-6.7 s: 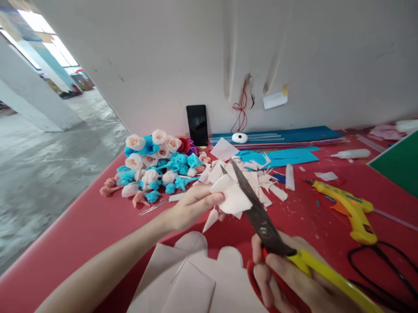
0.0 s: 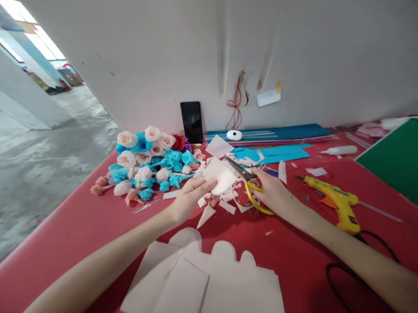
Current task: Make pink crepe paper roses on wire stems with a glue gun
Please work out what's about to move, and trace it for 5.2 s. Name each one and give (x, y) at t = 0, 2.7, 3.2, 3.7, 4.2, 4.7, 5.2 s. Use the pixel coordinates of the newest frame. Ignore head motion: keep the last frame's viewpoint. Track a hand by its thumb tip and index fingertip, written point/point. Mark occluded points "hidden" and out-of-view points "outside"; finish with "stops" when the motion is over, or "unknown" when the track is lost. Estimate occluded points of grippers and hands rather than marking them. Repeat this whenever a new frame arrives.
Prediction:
folded pink crepe paper petal stack: (221, 178) (243, 234) (246, 232) (249, 238) (245, 234) (248, 240) (249, 240)
left hand: (216, 179)/(214, 202) (225, 241)/(234, 254) (229, 232)/(239, 245) unknown
right hand: (254, 185)/(248, 176) (238, 231)/(244, 235) (245, 231)/(247, 236) (241, 227)/(247, 233) (245, 220)/(246, 226) (245, 226)/(246, 231) (242, 234)/(249, 238)

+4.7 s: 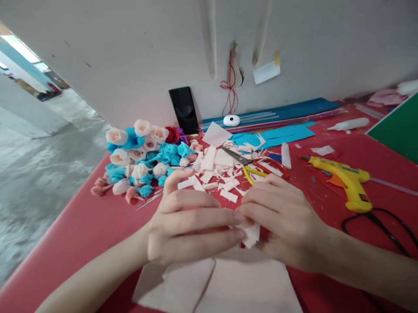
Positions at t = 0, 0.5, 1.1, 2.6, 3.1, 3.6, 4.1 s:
folded pink crepe paper petal stack: (248, 231) (249, 231) (245, 222) (246, 218) (243, 227) (243, 223) (249, 207)
left hand: (235, 216)/(242, 237) (230, 218)/(244, 236) (230, 218)/(229, 232) (236, 214)/(243, 212) (236, 215)/(238, 217) (240, 221)/(239, 203) (237, 216)/(238, 213)
right hand: (245, 216)/(247, 221) (242, 225)/(249, 228) (240, 225)/(250, 229) (242, 223)/(253, 223) (251, 217)/(255, 223) (245, 220)/(256, 224) (248, 214)/(258, 223)

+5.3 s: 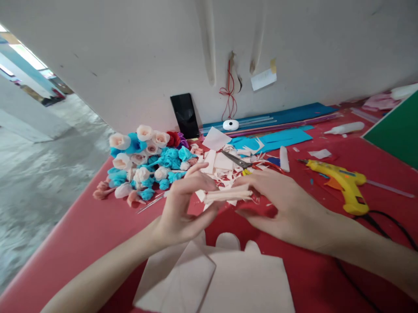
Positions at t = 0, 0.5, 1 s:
folded pink crepe paper petal stack: (228, 195) (231, 190) (236, 211)
left hand: (216, 204)/(213, 193) (211, 196)/(221, 199) (214, 200)/(216, 216)
right hand: (242, 205)/(237, 199) (260, 173)/(261, 169) (262, 178)/(251, 159)

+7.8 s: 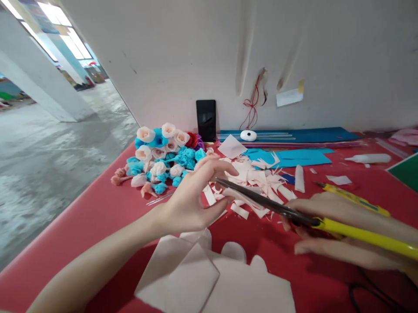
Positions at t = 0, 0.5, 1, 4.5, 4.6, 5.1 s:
scissors with red and yellow handles: (297, 217) (282, 197) (270, 182) stops
folded pink crepe paper petal stack: (238, 188) (237, 184) (244, 190) (258, 226) (258, 225) (266, 225)
left hand: (228, 196)/(238, 178) (228, 189)/(232, 173) (242, 199)/(239, 183) (245, 224)/(253, 237) (251, 225)/(252, 242) (246, 214)/(250, 230)

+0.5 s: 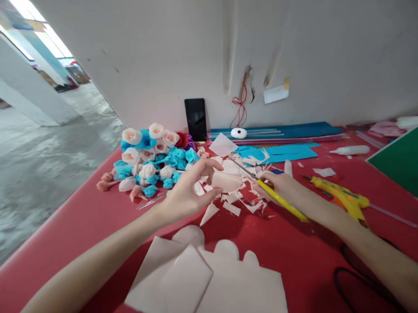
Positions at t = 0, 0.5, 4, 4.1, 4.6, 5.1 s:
scissors with red and yellow handles: (268, 192) (257, 177) stops
folded pink crepe paper petal stack: (226, 182) (232, 187) (246, 222) (245, 221) (252, 220) (252, 219)
left hand: (217, 187)/(220, 170) (231, 196)/(227, 180) (231, 221)/(240, 234) (238, 222)/(239, 238) (232, 211)/(236, 226) (240, 216)/(236, 225)

